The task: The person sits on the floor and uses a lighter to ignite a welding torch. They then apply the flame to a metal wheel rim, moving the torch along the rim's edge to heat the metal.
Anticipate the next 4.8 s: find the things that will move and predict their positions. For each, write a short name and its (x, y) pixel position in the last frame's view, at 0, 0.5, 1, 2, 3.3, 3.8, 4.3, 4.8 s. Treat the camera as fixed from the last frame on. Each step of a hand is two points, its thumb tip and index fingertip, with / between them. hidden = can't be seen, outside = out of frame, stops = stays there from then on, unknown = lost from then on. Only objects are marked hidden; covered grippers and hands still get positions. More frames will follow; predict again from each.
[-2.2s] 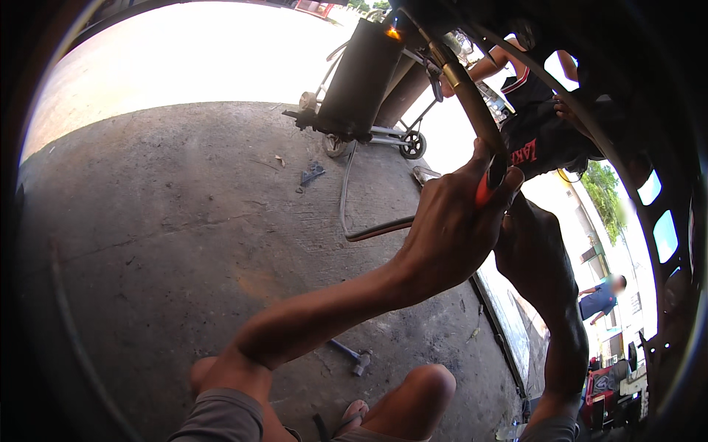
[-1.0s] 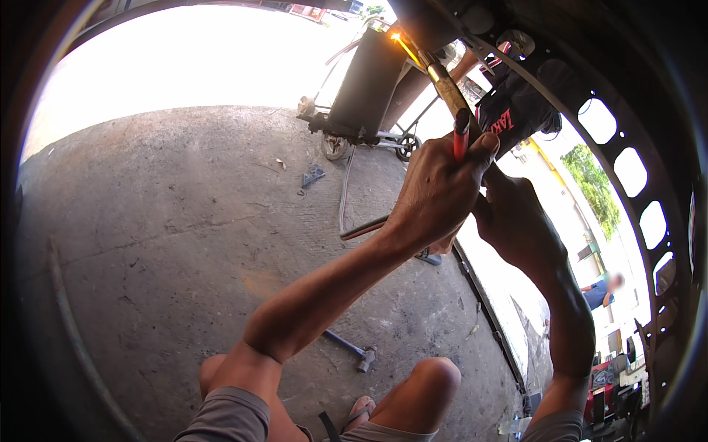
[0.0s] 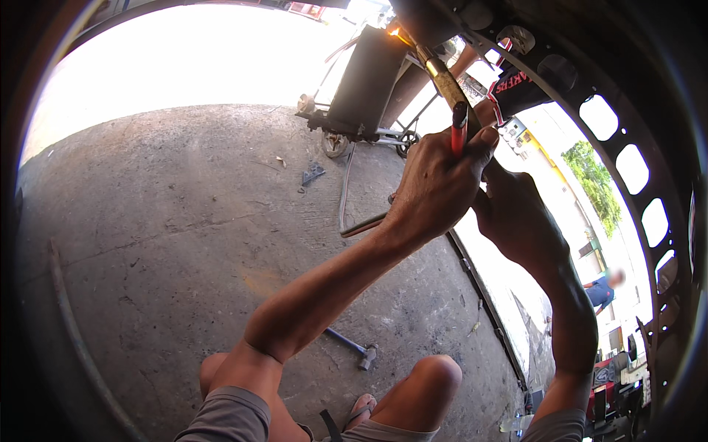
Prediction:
left hand: (490, 133)/(475, 162) (491, 138)/(470, 175) (490, 138)/(470, 175) (490, 136)/(469, 175) (488, 138)/(468, 180) stops

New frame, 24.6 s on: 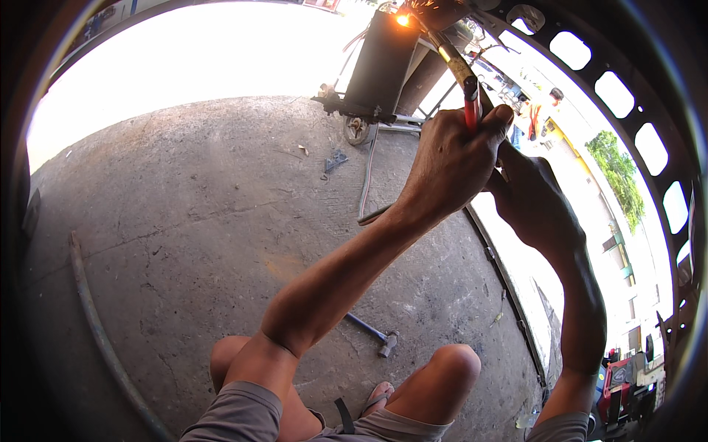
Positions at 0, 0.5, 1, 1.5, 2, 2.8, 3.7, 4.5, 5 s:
brass gas welding torch: (461, 71) (461, 72) (461, 71) (472, 75) (464, 73) (460, 73) (459, 71) (500, 239) (444, 314)
red lighter: (471, 107) (471, 107) (471, 107) (480, 113) (472, 109) (469, 109) (467, 108) (476, 184) (440, 291)
left hand: (502, 112)/(486, 156) (503, 113)/(484, 155) (504, 110)/(486, 155) (512, 117)/(487, 159) (506, 112)/(490, 151) (501, 114)/(490, 146) (499, 111)/(484, 150) (507, 207)/(488, 213) (450, 303)/(442, 308)
right hand: (484, 168)/(479, 155) (485, 168)/(479, 151) (483, 168)/(480, 153) (490, 175)/(488, 157) (484, 173)/(484, 152) (483, 169)/(480, 151) (478, 167)/(486, 155) (475, 303)/(487, 289) (427, 350)/(439, 334)

